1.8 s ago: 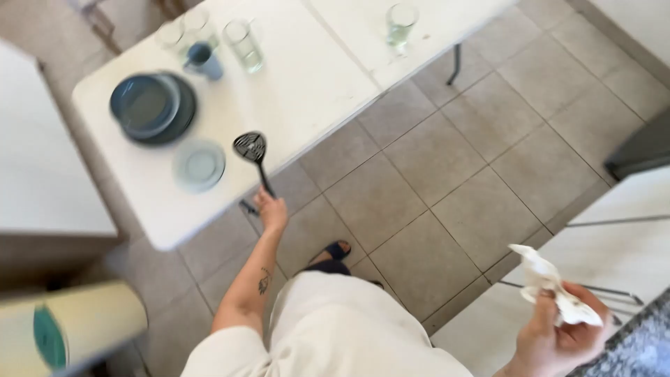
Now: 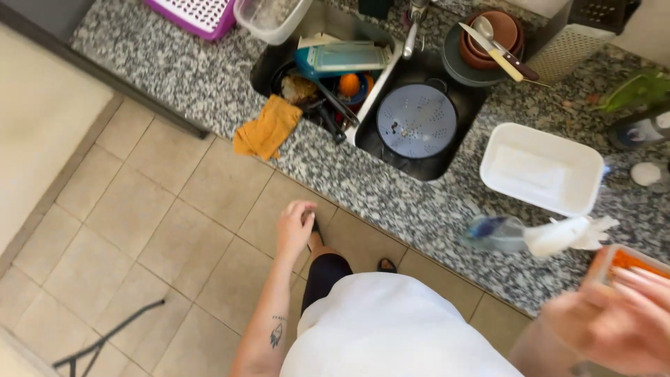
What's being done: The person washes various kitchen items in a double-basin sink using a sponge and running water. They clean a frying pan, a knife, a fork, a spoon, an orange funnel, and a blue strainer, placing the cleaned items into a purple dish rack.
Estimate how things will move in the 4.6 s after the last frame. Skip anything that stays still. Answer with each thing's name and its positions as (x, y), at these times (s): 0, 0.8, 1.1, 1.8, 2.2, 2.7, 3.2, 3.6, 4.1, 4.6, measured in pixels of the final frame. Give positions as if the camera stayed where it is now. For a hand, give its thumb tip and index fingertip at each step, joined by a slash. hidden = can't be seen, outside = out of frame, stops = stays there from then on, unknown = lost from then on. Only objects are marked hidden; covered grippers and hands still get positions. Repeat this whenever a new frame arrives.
light blue colander: (417, 120) (417, 120) (415, 123) (425, 116) (417, 111) (400, 121) (419, 111) stops
metal whisk: hidden hidden hidden (428, 118) (421, 116) (400, 126) (413, 123) stops
black slotted spatula: (333, 101) (333, 101) (333, 101) (335, 56) (328, 37) (325, 46) (306, 13) (328, 74) (313, 83) (313, 83)
clear lid with green clips: (348, 55) (348, 55) (348, 55) (348, 55) (348, 55) (348, 55) (348, 55) (348, 55) (344, 13) (358, 49)
teal plastic lid: (319, 61) (319, 61) (319, 61) (319, 61) (319, 61) (319, 61) (319, 61) (319, 61) (332, 14) (330, 35)
round white plate: hidden (310, 12) (310, 12) (310, 12) (310, 12) (310, 12) (310, 12) (310, 12) (328, 0) (323, 24)
left hand: (310, 214)/(315, 207) (264, 77)/(270, 74) (300, 93)/(317, 81) (317, 54)/(329, 38) (310, 40)/(318, 26) (308, 48)/(320, 34) (300, 30)/(305, 16) (314, 77)/(320, 65) (319, 32)/(335, 2) (323, 27)/(339, 9)
right hand: (548, 261)/(576, 265) (376, 113)/(395, 115) (406, 144)/(427, 153) (441, 135)/(439, 139) (427, 128)/(432, 136) (418, 134)/(425, 144) (419, 132)/(429, 134) (420, 121)/(432, 119) (381, 80)/(386, 76) (393, 72)/(397, 66)

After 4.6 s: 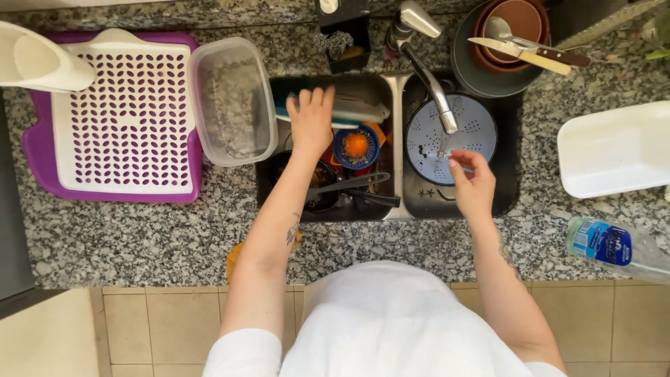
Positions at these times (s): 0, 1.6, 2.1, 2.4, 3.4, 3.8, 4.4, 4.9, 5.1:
dirty black frying pan: (301, 183) (301, 183) (301, 183) (301, 183) (328, 173) (316, 167) (338, 167) (357, 165) (354, 161)
black slotted spatula: (343, 185) (343, 185) (343, 185) (343, 185) (363, 175) (347, 178) (381, 187) (371, 195) (370, 194)
clear lid with green clips: (351, 108) (320, 110) stops
round white plate: (314, 120) (301, 138) stops
red plastic lid: (342, 173) (342, 173) (342, 173) (342, 173) (342, 173) (342, 173) (342, 173) (316, 159) (307, 140)
orange cloth: (251, 254) (251, 254) (255, 255) (236, 263) stops
chrome faucet: (431, 89) hidden (397, 88) stops
left hand: (317, 125)/(329, 100) (283, 186)/(282, 175) (287, 236)/(284, 224) (271, 246)/(271, 233) (323, 178)/(302, 182) (302, 172)/(289, 174) (302, 175)/(289, 173) (308, 169)/(301, 167) (323, 165)/(316, 160)

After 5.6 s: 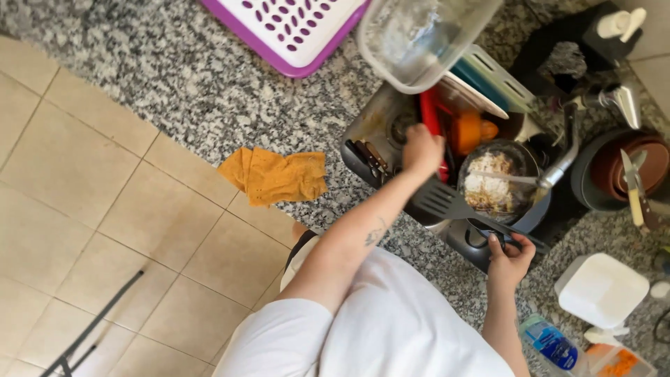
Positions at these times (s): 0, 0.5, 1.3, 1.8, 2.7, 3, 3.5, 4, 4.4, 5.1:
light blue colander: (532, 209) (532, 209) (524, 206) (525, 252) (551, 249) (549, 220) (525, 210) stops
metal whisk: (508, 204) (508, 204) (508, 204) (515, 235) hidden hidden hidden hidden hidden hidden
dirty black frying pan: (498, 181) (476, 187) (416, 108) stops
black slotted spatula: (473, 214) (494, 233) (521, 188) stops
clear lid with green clips: (497, 81) (497, 81) (497, 81) (497, 81) (450, 108) (457, 107) (413, 148) stops
teal plastic lid: (482, 86) (482, 86) (482, 86) (482, 86) (482, 86) (482, 86) (474, 98) (465, 94) (464, 96) (477, 109)
round white plate: (473, 96) (473, 96) hidden hidden hidden hidden hidden (504, 118) (518, 114) hidden
red plastic lid: (432, 126) (397, 140) (395, 150) (395, 150) (395, 150) (395, 150) (395, 150) (395, 150) (395, 150) hidden
steel wool scourer: (565, 60) (565, 60) (565, 60) (565, 60) (565, 60) (565, 60) (565, 60) (565, 60) (565, 60) (579, 59)
left hand: (437, 140)/(425, 134) (385, 126)/(376, 105) (453, 190)/(453, 167) (468, 203)/(466, 194) (468, 157)/(480, 153) (481, 156)/(482, 160) (496, 142)/(504, 144) (512, 134)/(515, 141) (519, 132)/(520, 136) (660, 55)/(655, 54)
right hand: (493, 237)/(515, 237) (495, 246)/(516, 242) (522, 243)/(532, 253) (554, 284)/(540, 284) (568, 288)/(565, 292) (550, 260)/(546, 256) (521, 243)/(527, 249) (555, 235)/(570, 231) (514, 155)/(508, 147) (631, 105)/(630, 97)

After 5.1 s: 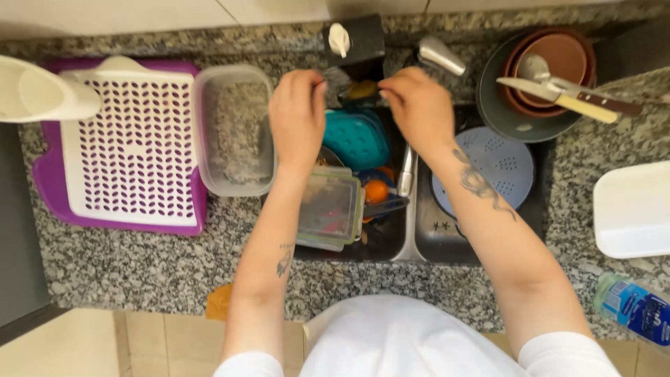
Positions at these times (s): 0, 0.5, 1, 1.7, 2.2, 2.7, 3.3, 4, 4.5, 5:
yellow sponge: (361, 91) (349, 87) (349, 88) (356, 104) (356, 75) (353, 72) (367, 188) (398, 210) (394, 197) (388, 192)
left hand: (319, 79)/(316, 81) (335, 116)/(338, 103) (337, 124)/(336, 101) (348, 113)/(334, 88) (325, 49)/(342, 26) (334, 43)/(347, 41) (338, 152)/(355, 135) (465, 52)/(463, 49) (457, 51)/(457, 56) (408, 155)/(412, 126)
right hand: (386, 90)/(383, 83) (360, 80)/(364, 87) (351, 90)/(348, 83) (356, 109)/(367, 92) (367, 62)/(368, 61) (369, 58)/(368, 58) (375, 175)/(366, 174) (398, 191)/(415, 174) (396, 185)/(404, 161) (383, 170)/(378, 159)

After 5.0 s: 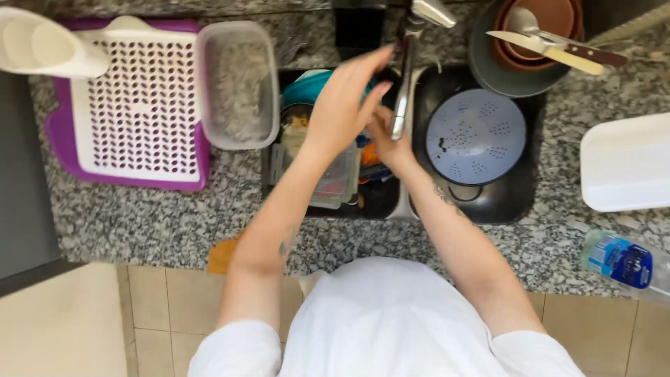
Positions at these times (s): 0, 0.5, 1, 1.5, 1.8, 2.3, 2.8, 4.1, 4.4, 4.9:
yellow sponge: (376, 144) (368, 141) (386, 151) (404, 162) (415, 169) (370, 161) (405, 127) (423, 112) (436, 120) (460, 134)
cream-handled knife: (545, 51) (545, 51) (545, 51) (531, 49) (406, 122) (370, 150) (367, 169) (367, 153) (367, 131) (388, 157)
left hand: (388, 86)/(390, 53) (308, 217)/(306, 207) (401, 120)/(413, 122) (416, 131)/(421, 133) (400, 143)/(407, 155) (356, 176)/(360, 179) (351, 186)/(354, 199) (351, 179)/(358, 184) (370, 155)/(381, 148) (389, 139)/(394, 136)
right hand: (368, 114)/(365, 107) (369, 124)/(365, 123) (440, 114)/(443, 116) (531, 88)/(537, 87) (414, 153)/(416, 148) (359, 153)/(361, 161) (389, 114)/(391, 125) (406, 106)/(403, 116) (355, 164)/(376, 145) (453, 123)/(462, 127)

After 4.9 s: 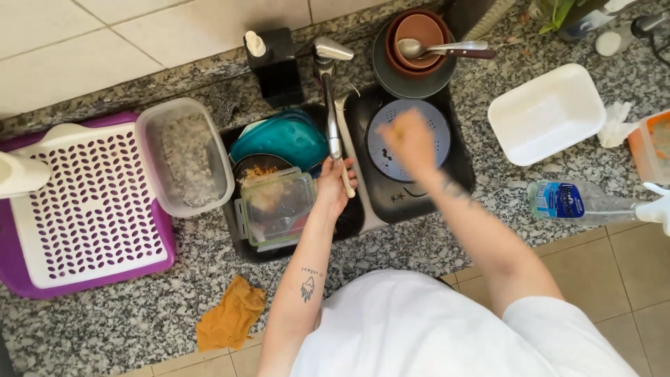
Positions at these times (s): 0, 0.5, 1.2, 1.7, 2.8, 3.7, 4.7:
yellow sponge: (394, 134) (371, 159) (341, 191) (312, 175) (318, 185) (348, 138) (326, 165)
cream-handled knife: (344, 176) (337, 174) (301, 191) (303, 194) (311, 203) (308, 223) (310, 194)
dark-handled fork: (463, 52) (462, 50) (318, 174) (313, 186) (322, 200) (322, 194) (329, 198)
left hand: (338, 159)/(342, 155) (352, 163)/(357, 159) (323, 193)/(319, 189) (320, 200)/(308, 189) (328, 213)/(321, 201) (317, 221)/(319, 209) (328, 208)/(327, 203)
right hand: (385, 127)/(393, 128) (476, 62)/(475, 68) (337, 173)/(336, 175) (310, 148)/(308, 163) (296, 172)/(313, 170) (350, 111)/(353, 124) (312, 151)/(333, 139)

